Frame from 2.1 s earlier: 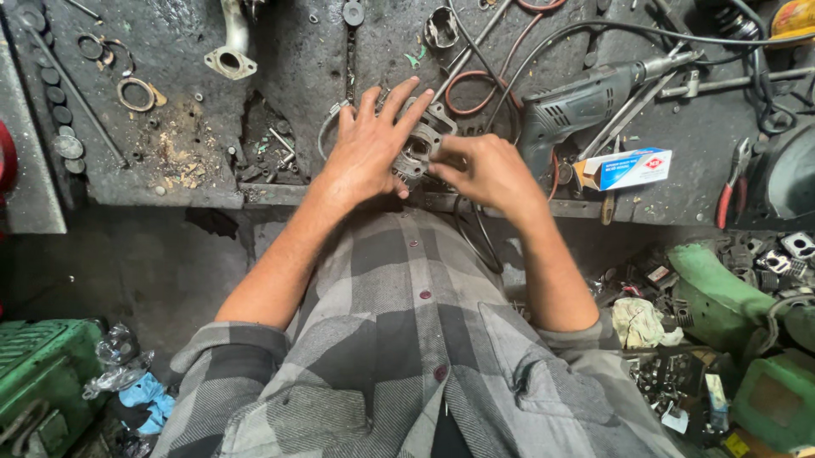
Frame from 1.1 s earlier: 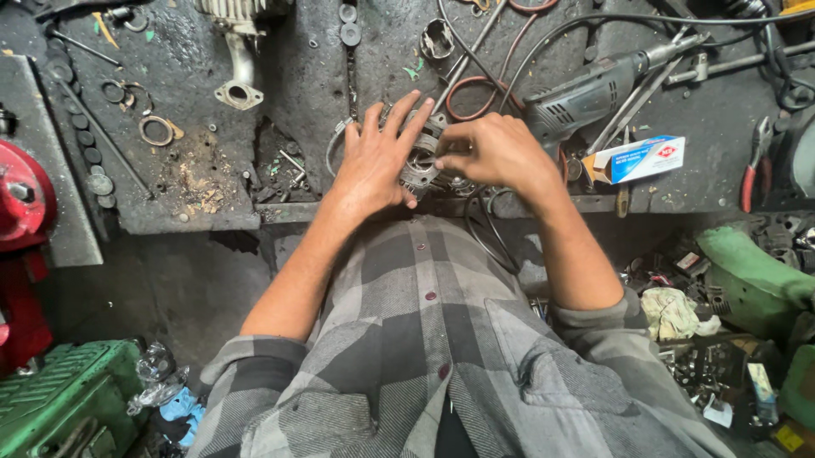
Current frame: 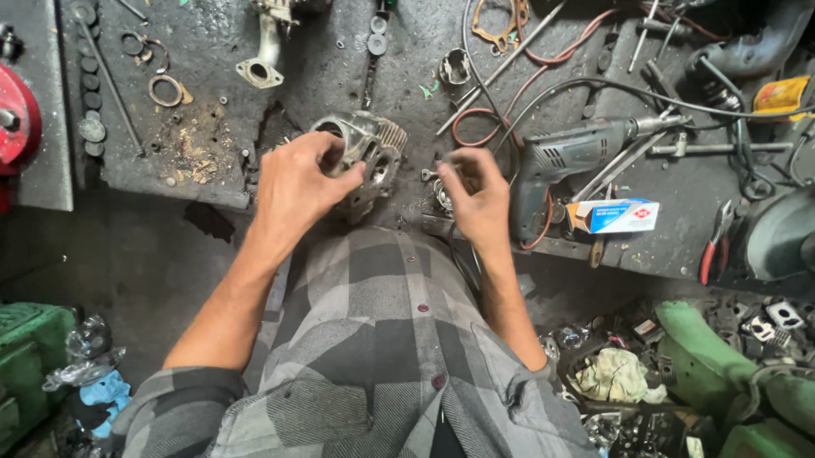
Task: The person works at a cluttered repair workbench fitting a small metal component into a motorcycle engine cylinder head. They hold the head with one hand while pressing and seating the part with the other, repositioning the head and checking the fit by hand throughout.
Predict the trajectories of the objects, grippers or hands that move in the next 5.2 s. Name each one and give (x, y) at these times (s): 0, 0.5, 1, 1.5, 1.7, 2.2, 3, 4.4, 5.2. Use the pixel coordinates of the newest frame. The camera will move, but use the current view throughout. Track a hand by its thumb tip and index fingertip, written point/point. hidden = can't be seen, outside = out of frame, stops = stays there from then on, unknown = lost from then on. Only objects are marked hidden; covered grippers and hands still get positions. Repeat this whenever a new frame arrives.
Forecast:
finned metal cylinder head with spark plug: (363, 159) (347, 143) (357, 134) (357, 132) (356, 128) (355, 128) (352, 126) (340, 145) (340, 151)
small thin metal piece: (442, 163) (376, 160) hidden hidden hidden hidden hidden hidden hidden
left hand: (357, 170)/(337, 151) (363, 128)/(359, 95) (377, 87)/(365, 70) (374, 78)/(367, 73) (370, 67)/(365, 67) (376, 74)/(366, 67) (379, 71)/(367, 68) (347, 121)/(342, 101) (343, 132)/(338, 107)
right hand: (443, 168)/(451, 156) (383, 166)/(388, 155) (394, 138)/(401, 133) (397, 135)/(396, 127) (397, 130)/(390, 116) (402, 121)/(404, 118) (396, 127)/(398, 123) (380, 155)/(385, 144) (376, 163)/(380, 154)

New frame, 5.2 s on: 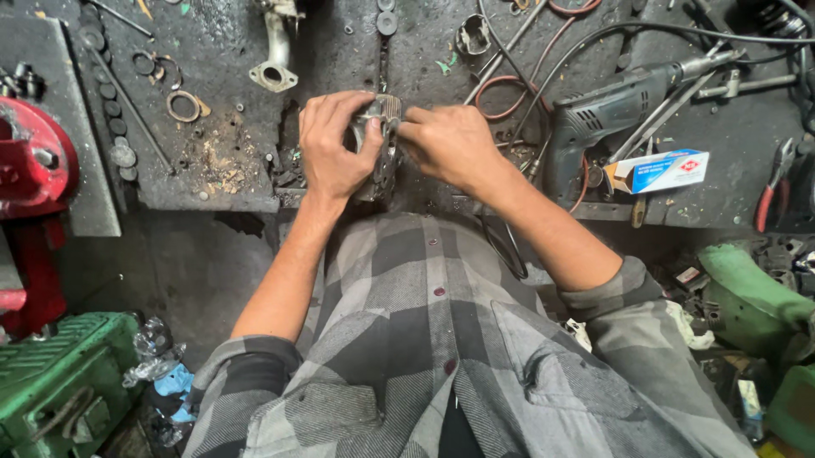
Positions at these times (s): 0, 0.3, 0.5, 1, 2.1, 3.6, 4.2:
finned metal cylinder head with spark plug: (374, 144) (374, 146) (376, 147) (412, 126) (398, 107) (366, 94) (365, 99)
small thin metal piece: hidden hidden (416, 194) (480, 138) (474, 127) (390, 126) hidden
left hand: (375, 123)/(368, 98) (372, 122)/(366, 100) (382, 130)/(357, 94) (390, 118)/(377, 65) (377, 59)/(352, 52) (367, 102)/(349, 86) (365, 96)/(372, 75)
right hand: (410, 150)/(414, 140) (419, 160)/(422, 150) (416, 196)/(417, 183) (489, 150)/(491, 134) (476, 136)/(478, 119) (397, 128)/(394, 114) (400, 131)/(396, 115)

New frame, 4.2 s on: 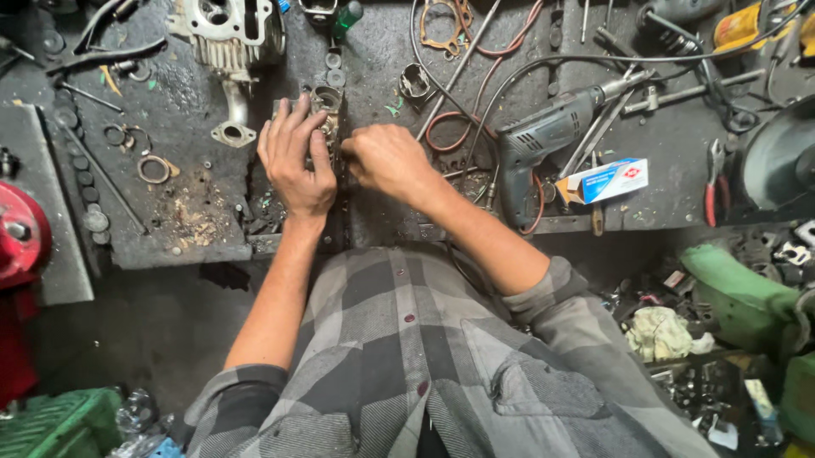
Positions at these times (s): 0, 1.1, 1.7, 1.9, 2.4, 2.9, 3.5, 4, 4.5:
finned metal cylinder head with spark plug: (318, 136) (324, 127) (325, 104) (324, 95) (320, 85) (316, 100) (315, 92) (314, 92) (316, 84)
small thin metal piece: hidden (356, 150) (351, 119) (349, 107) (357, 137) (347, 116) (346, 114) (345, 114) (347, 104)
left hand: (318, 133)/(322, 114) (325, 122)/(328, 107) (326, 58)/(325, 59) (322, 41)/(318, 42) (320, 32)/(316, 32) (312, 46)/(307, 43) (310, 41)/(305, 41) (313, 36)/(307, 40) (315, 29)/(310, 31)
right hand: (358, 163)/(352, 149) (365, 162)/(356, 149) (359, 128)/(351, 120) (364, 124)/(354, 113) (369, 147)/(360, 134) (351, 127)/(347, 110) (355, 119)/(350, 107) (359, 117)/(349, 106) (355, 109)/(350, 97)

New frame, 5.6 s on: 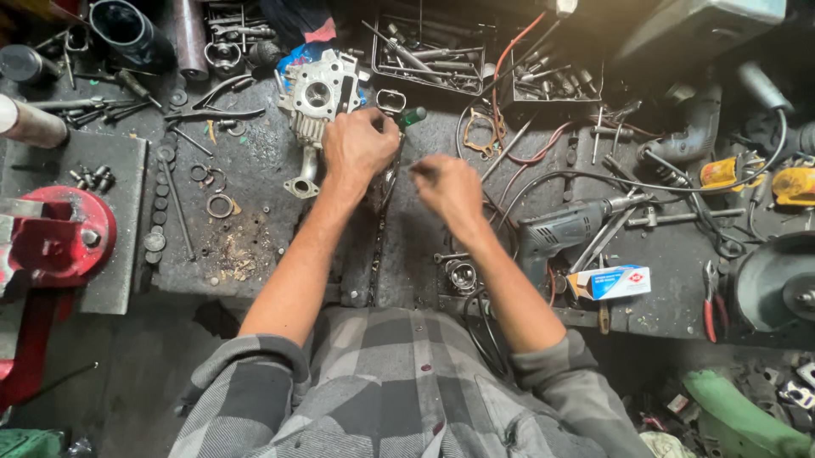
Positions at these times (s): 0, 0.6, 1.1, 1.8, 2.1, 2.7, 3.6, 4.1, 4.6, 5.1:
finned metal cylinder head with spark plug: (378, 160) (375, 163) (374, 166) (374, 172) (375, 173) (378, 169) (372, 184) (379, 186) (399, 200) (385, 221)
small thin metal piece: (411, 169) (392, 181) (392, 184) (386, 189) (389, 192) (391, 194) (412, 226) (424, 243) (461, 231) (414, 238)
left hand: (388, 123)/(384, 117) (387, 124)/(381, 122) (386, 126)/(380, 126) (383, 132)/(378, 129) (382, 131)/(379, 130) (385, 129)/(380, 126) (375, 181)/(383, 172) (398, 214)/(370, 161) (376, 195)/(356, 166) (384, 258)/(361, 240)
right hand: (416, 172)/(411, 161) (398, 184)/(397, 176) (396, 188)/(396, 180) (386, 194)/(389, 184) (395, 195)/(396, 186) (393, 196)/(393, 186) (401, 227)/(403, 217) (430, 257)/(423, 239) (467, 245)/(466, 228) (417, 251)/(424, 241)

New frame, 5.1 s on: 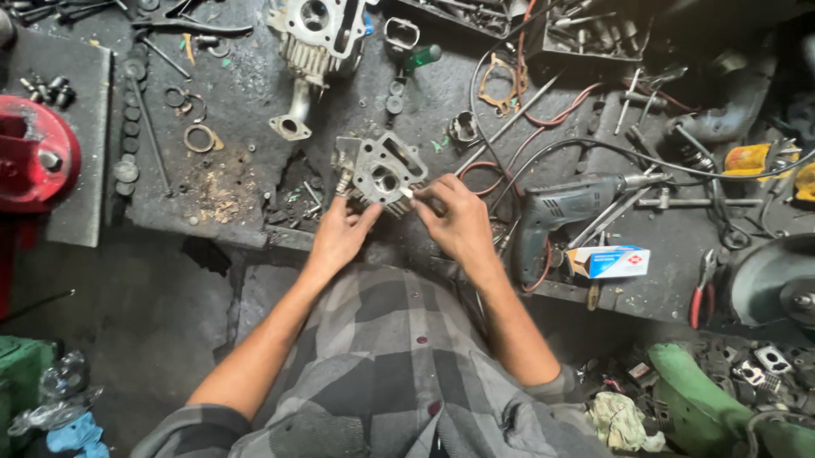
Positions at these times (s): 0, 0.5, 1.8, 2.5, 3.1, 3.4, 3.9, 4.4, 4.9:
finned metal cylinder head with spark plug: (381, 170) (382, 169) (386, 166) (384, 160) (385, 159) (387, 160) stops
left hand: (376, 211)/(353, 189) (381, 204)/(360, 180) (414, 196)/(389, 126) (419, 190)/(395, 129) (418, 189)/(401, 130) (417, 183)/(405, 130) (414, 185)/(400, 126) (419, 188)/(397, 124) (422, 191)/(401, 126)
right hand: (410, 208)/(419, 198) (407, 194)/(411, 186) (420, 204)/(427, 187) (416, 196)/(422, 185) (415, 197)/(423, 191) (416, 193)/(422, 188) stops

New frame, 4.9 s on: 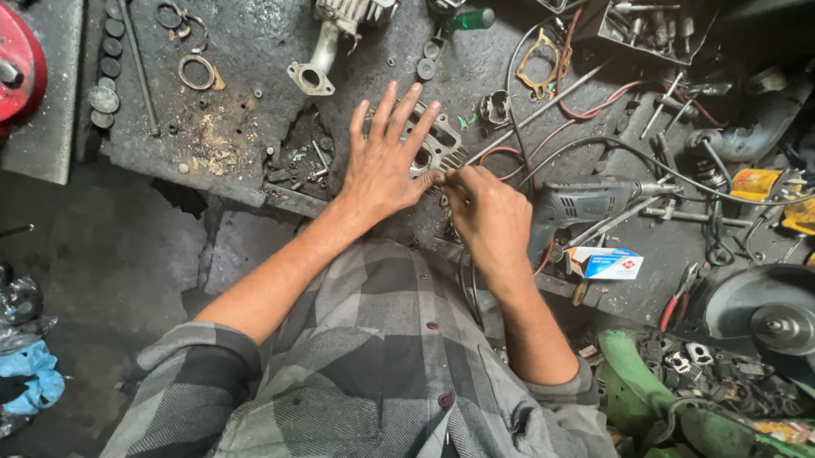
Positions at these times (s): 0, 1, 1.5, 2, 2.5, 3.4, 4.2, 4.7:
left hand: (441, 178)/(432, 106) (456, 176)/(438, 102) (459, 167)/(437, 99) (459, 171)/(439, 100) (459, 181)/(439, 106) (454, 171)/(439, 103) (450, 165)/(440, 105) (446, 163)/(439, 104)

